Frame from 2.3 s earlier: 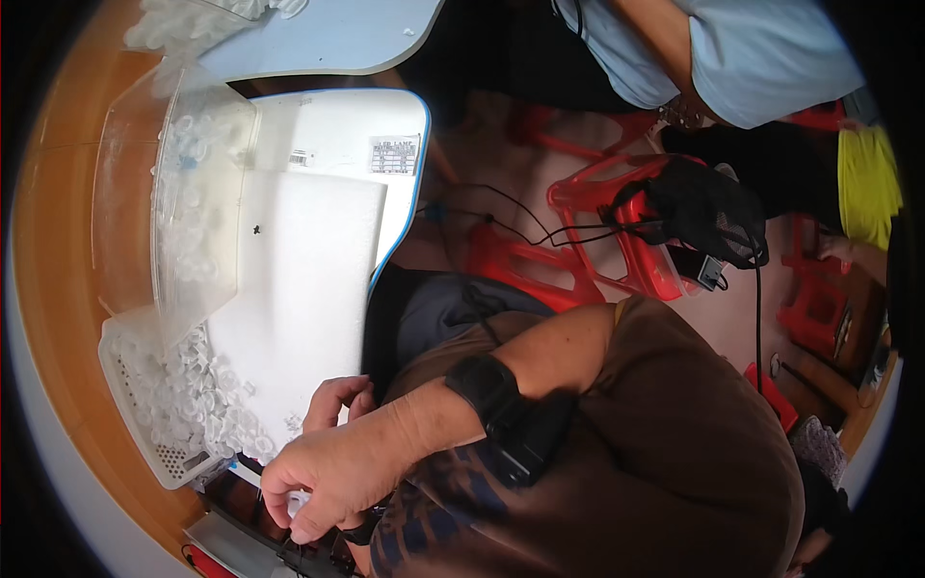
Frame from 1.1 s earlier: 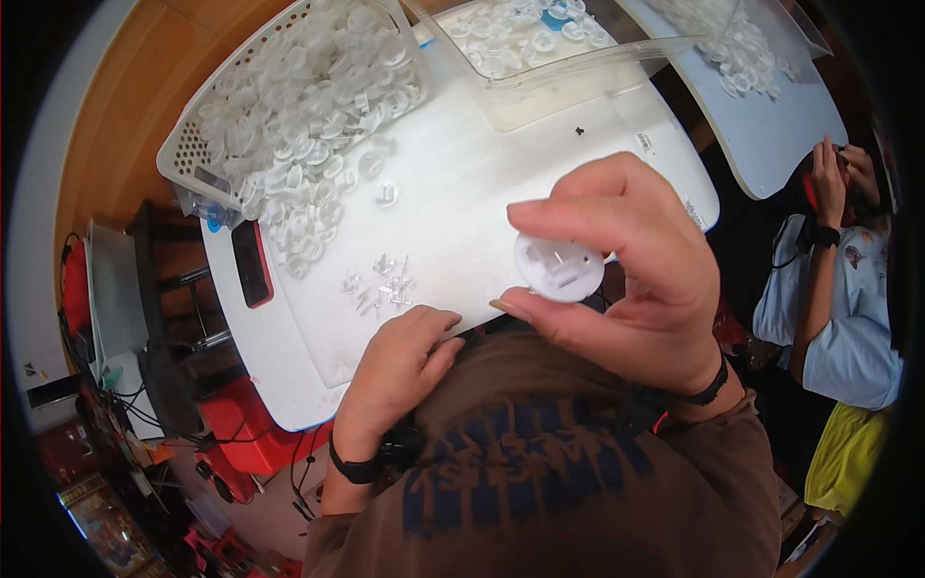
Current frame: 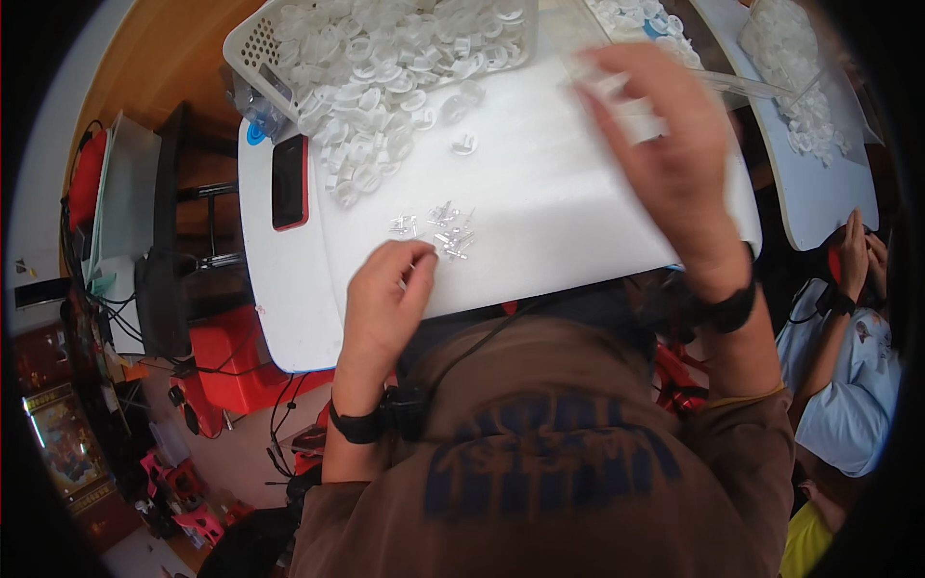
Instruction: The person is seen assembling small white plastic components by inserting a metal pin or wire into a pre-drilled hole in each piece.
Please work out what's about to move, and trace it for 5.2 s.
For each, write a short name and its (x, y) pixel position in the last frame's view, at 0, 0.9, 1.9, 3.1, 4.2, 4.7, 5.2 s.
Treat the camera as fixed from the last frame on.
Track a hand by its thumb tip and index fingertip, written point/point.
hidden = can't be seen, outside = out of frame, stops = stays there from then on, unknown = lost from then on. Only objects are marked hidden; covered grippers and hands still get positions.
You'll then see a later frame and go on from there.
white round plastic housing: (600, 81) (565, 188) (597, 228) (672, 288) (662, 276) (654, 284) (643, 298)
small clear LED with wire leads: hidden hidden hidden (645, 313) (640, 303) (621, 309) (621, 317)
left hand: (434, 264)/(434, 256) (398, 222)/(394, 208) (468, 209)/(463, 207) (611, 317)/(643, 278) (616, 313)/(631, 288) (596, 312)/(611, 287) (596, 321)/(619, 304)
right hand: (582, 97)/(592, 62) (573, 206)/(567, 182) (600, 242)/(596, 214) (711, 296)/(670, 231) (699, 280)/(649, 224) (667, 311)/(660, 243) (652, 331)/(650, 270)

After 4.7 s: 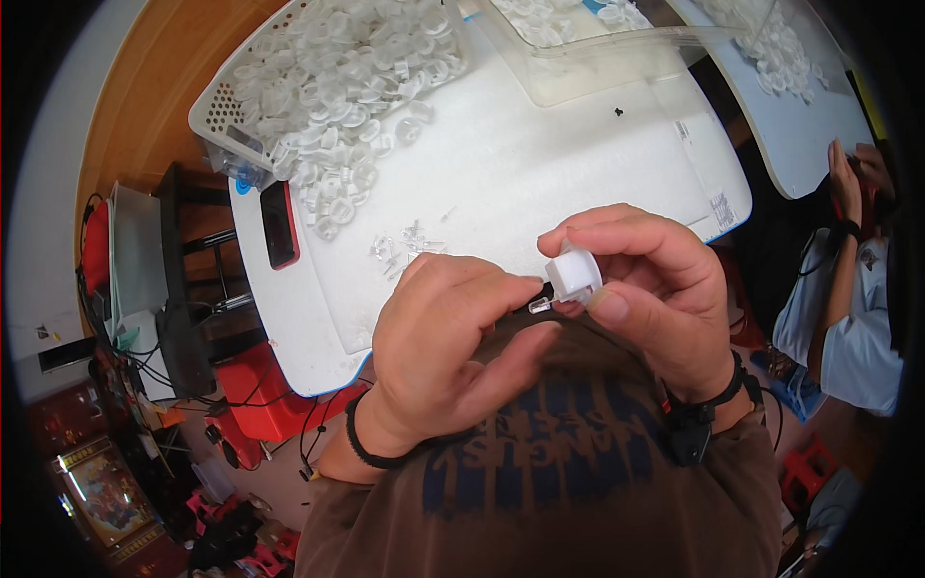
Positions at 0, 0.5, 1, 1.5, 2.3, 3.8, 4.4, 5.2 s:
white round plastic housing: (574, 275) (571, 289) (720, 157) (711, 150) hidden hidden hidden hidden
small clear LED with wire leads: hidden hidden hidden hidden hidden (486, 292) (516, 294) (531, 293)
left hand: (530, 309)/(531, 285) (537, 318)/(542, 299) (479, 301)/(482, 284) (486, 305)/(487, 293) (451, 226)/(447, 218) (474, 306)/(458, 275) (503, 301)/(495, 278) (514, 296)/(504, 287)
right hand: (596, 300)/(573, 232) (590, 321)/(572, 260) (719, 170)/(725, 145) (709, 156)/(710, 138) (446, 102)/(435, 64) (587, 262)/(517, 214) (573, 225)/(490, 237) (573, 216)/(493, 250)

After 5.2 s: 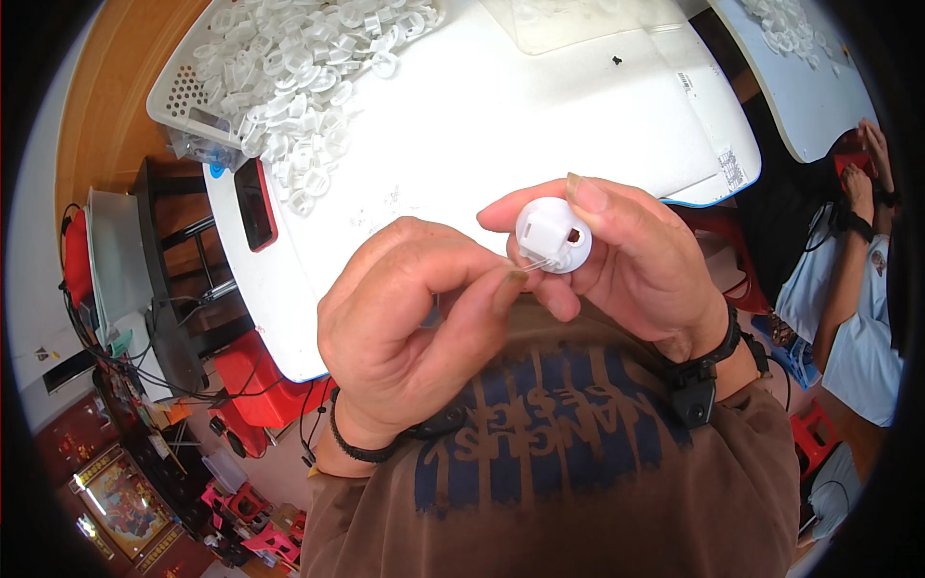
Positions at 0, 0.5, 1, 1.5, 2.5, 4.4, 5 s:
small clear LED with wire leads: (532, 267) (541, 268) (556, 271) (551, 266) hidden hidden hidden
left hand: (512, 271)/(498, 262) (525, 275)/(515, 259) (543, 282)/(537, 271) (536, 270)/(540, 264) (485, 257)/(484, 247) (401, 206)/(399, 200) (402, 213)/(399, 204)
right hand: (580, 171)/(484, 216) (581, 171)/(491, 225) (578, 189)/(525, 243) (567, 199)/(552, 232) (711, 98)/(732, 110) (406, 76)/(397, 70) (418, 58)/(403, 44)

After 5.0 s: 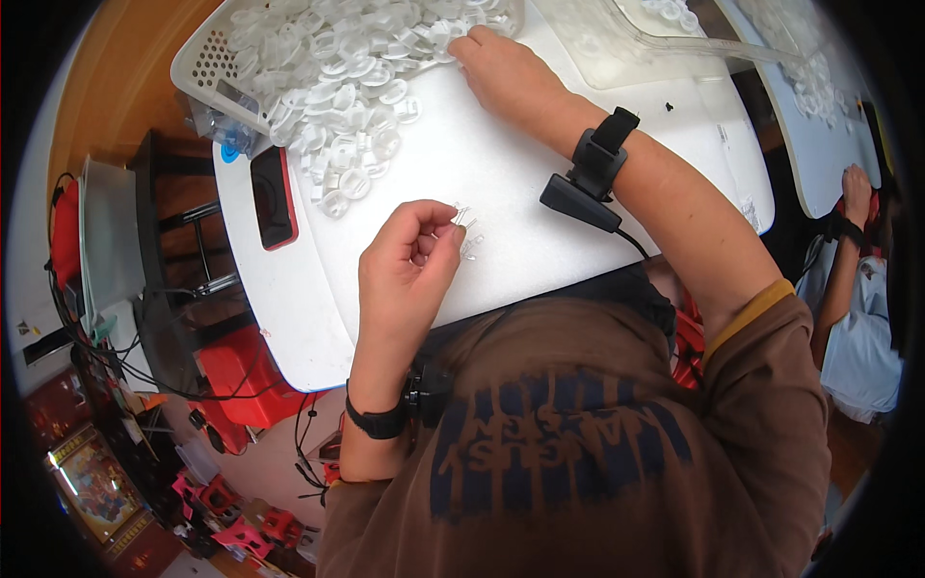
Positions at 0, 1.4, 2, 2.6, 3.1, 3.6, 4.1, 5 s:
white round plastic housing: hidden (594, 278) (609, 296) (615, 290) (608, 291) (621, 298) (635, 312) (749, 157)
small clear LED with wire leads: (460, 218) (571, 309) (594, 322) (604, 315) (600, 320) (596, 325) (615, 333) hidden
left hand: (457, 232)/(453, 223) (540, 320)/(543, 298) (555, 330)/(575, 319) (539, 318)/(583, 319) (553, 315)/(592, 312) (566, 329)/(581, 317) (584, 339)/(605, 319) (557, 307)/(565, 288)
right hand: (473, 67)/(460, 50) (650, 263)/(568, 210) (660, 272)/(557, 247) (665, 261)/(569, 245) (647, 288)/(585, 244) (657, 305)/(604, 248) (649, 340)/(625, 275) (746, 154)/(751, 149)

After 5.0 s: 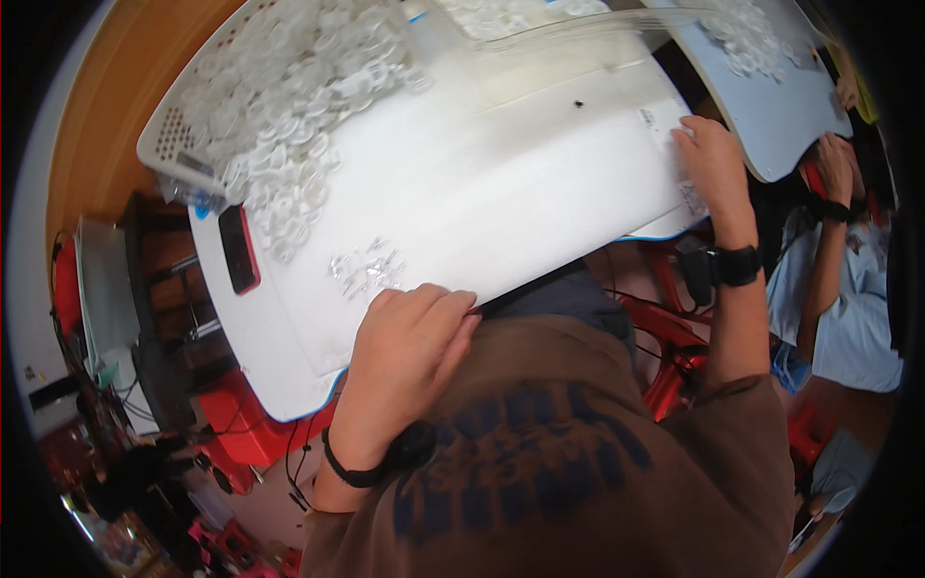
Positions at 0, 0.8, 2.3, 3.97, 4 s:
small clear LED with wire leads: hidden hidden (348, 285) (461, 325) (459, 322)
left hand: (466, 322)/(469, 303) (376, 262)/(372, 255) (341, 298)/(341, 283) (448, 332)/(431, 308) (449, 330)/(433, 305)
right hand: (680, 131)/(686, 124) outside (388, 152)/(381, 139) (530, 299)/(459, 239) (529, 300)/(458, 239)

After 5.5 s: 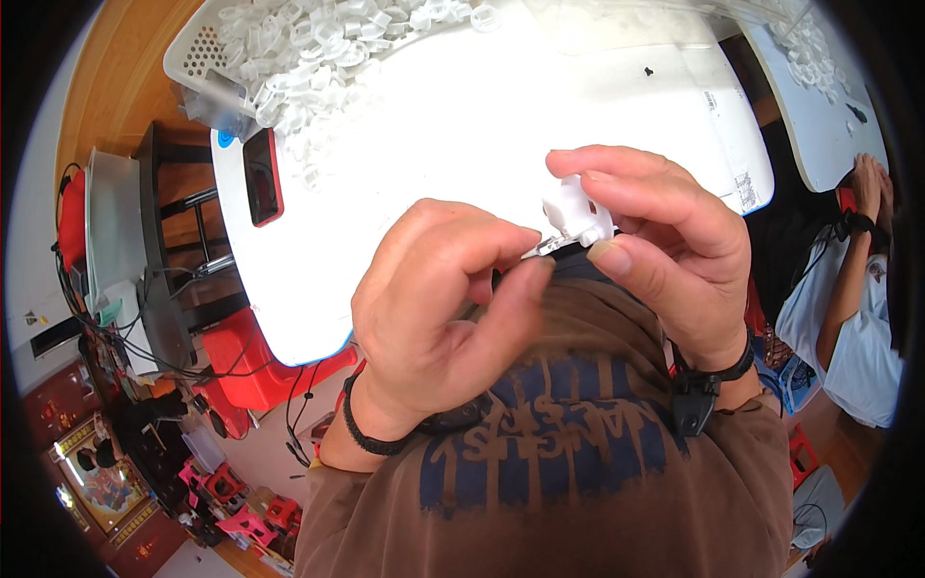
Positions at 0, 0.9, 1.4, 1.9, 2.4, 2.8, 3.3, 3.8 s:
white round plastic housing: (577, 214) (759, 125) (749, 108) hidden hidden hidden hidden hidden
white round plastic housing: hidden hidden hidden hidden hidden (525, 154) (551, 153) (593, 216)
small clear LED with wire leads: hidden hidden hidden hidden hidden (404, 180) (487, 238) (524, 264)
left hand: (534, 254)/(526, 226) (474, 252)/(478, 227) (404, 227)/(403, 217) (412, 180)/(408, 173) (436, 186)/(442, 166) (391, 187)/(395, 177) (464, 266)/(454, 231) (504, 279)/(487, 246)
right hand: (609, 265)/(584, 184) (757, 133)/(758, 109) (748, 114)/(748, 93) (430, 21)/outside (391, 106)/(395, 96) (553, 156)/(538, 147) (564, 163)/(554, 140) (624, 228)/(566, 153)

